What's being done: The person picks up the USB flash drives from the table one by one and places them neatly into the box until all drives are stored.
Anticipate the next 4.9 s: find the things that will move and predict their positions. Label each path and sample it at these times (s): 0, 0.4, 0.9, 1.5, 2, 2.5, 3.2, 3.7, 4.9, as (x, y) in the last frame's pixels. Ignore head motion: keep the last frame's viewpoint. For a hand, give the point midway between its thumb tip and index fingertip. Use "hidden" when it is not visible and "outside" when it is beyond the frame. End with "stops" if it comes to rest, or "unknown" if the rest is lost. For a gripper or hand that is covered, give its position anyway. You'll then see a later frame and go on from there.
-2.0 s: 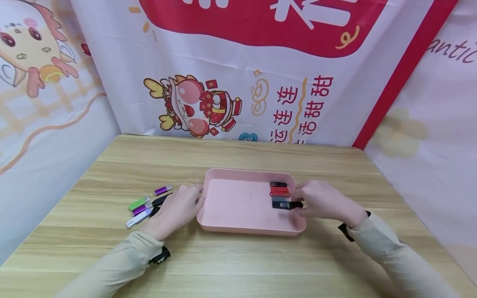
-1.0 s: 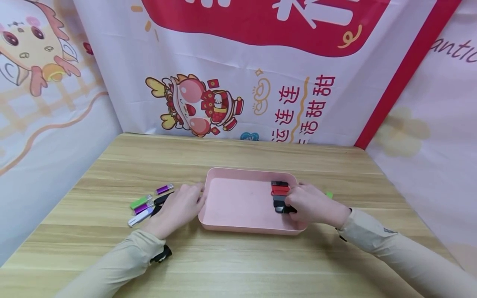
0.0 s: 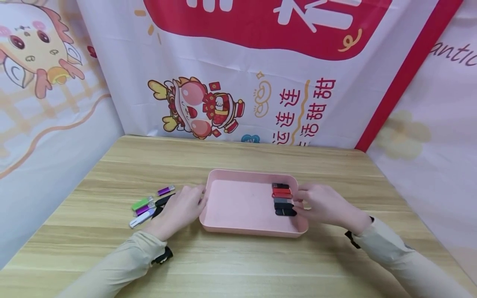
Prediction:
right hand: (291, 207) (306, 201) (319, 197) (326, 196) (325, 199) stops

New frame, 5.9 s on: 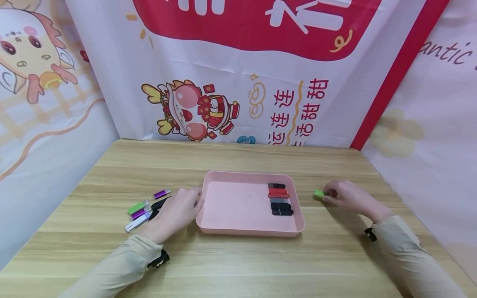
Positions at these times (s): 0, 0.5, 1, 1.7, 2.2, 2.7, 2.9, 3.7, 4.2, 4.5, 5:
green USB flash drive: (321, 195) (321, 194) (321, 193) (313, 189) (307, 190) (299, 193) (296, 194) (281, 208) (281, 212) (282, 214) (283, 216)
right hand: (320, 197) (319, 197) (319, 197) (310, 193) (303, 194) (296, 197) (292, 199) (277, 212) (277, 217) (279, 218) (280, 219)

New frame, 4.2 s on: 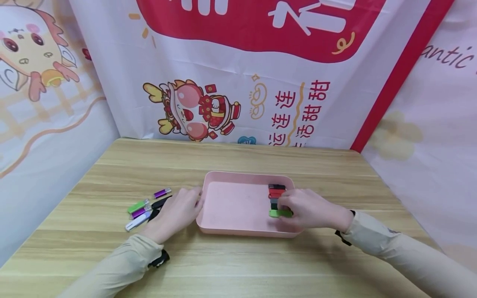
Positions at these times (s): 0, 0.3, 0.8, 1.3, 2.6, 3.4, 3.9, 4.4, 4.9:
left hand: (201, 198) (201, 198) (200, 198) (201, 198) (202, 197) (199, 195) (176, 187) (158, 183) (161, 189)
right hand: (278, 218) (280, 219) (281, 220) (282, 220) (301, 208) (294, 217) stops

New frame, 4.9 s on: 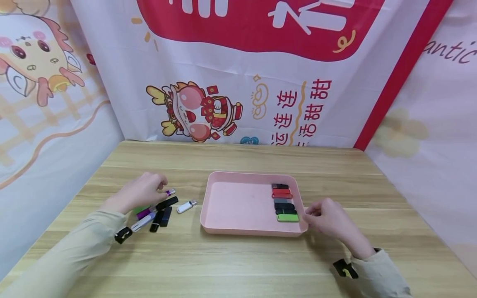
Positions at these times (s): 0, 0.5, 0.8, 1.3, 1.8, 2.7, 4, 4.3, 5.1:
purple USB flash drive with clear cap: (168, 193) (168, 193) (168, 193) (168, 193) (168, 192) (172, 186) (212, 176) (217, 178) (224, 184)
left hand: (165, 190) (161, 195) (162, 195) (161, 195) (162, 195) (166, 190) (207, 181) (213, 183) (221, 187)

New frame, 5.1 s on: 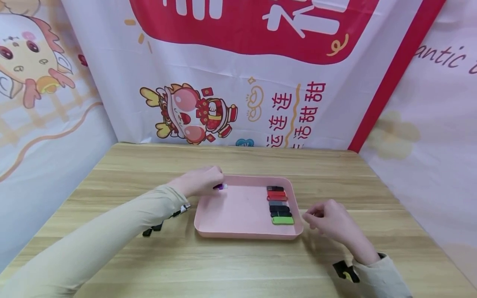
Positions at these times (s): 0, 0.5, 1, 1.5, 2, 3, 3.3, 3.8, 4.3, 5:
left hand: (216, 190) (216, 189) (216, 187) (217, 185) (217, 184) (182, 183) (178, 190) (175, 201) (173, 206) (173, 209)

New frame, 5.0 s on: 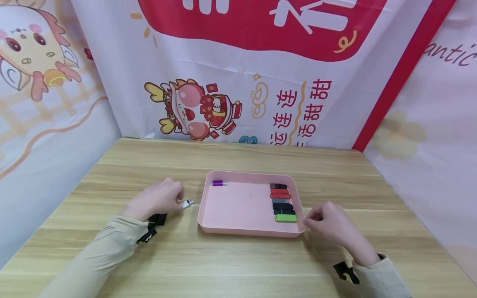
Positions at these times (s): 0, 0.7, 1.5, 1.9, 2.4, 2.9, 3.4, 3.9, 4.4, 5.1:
white USB flash drive: (186, 204) (186, 203) (186, 204) (186, 204) (186, 204) (185, 204) (184, 202) (182, 201) (192, 191) (216, 183)
left hand: (177, 205) (177, 207) (177, 207) (177, 206) (177, 206) (176, 206) (175, 205) (174, 204) (186, 196) (210, 186)

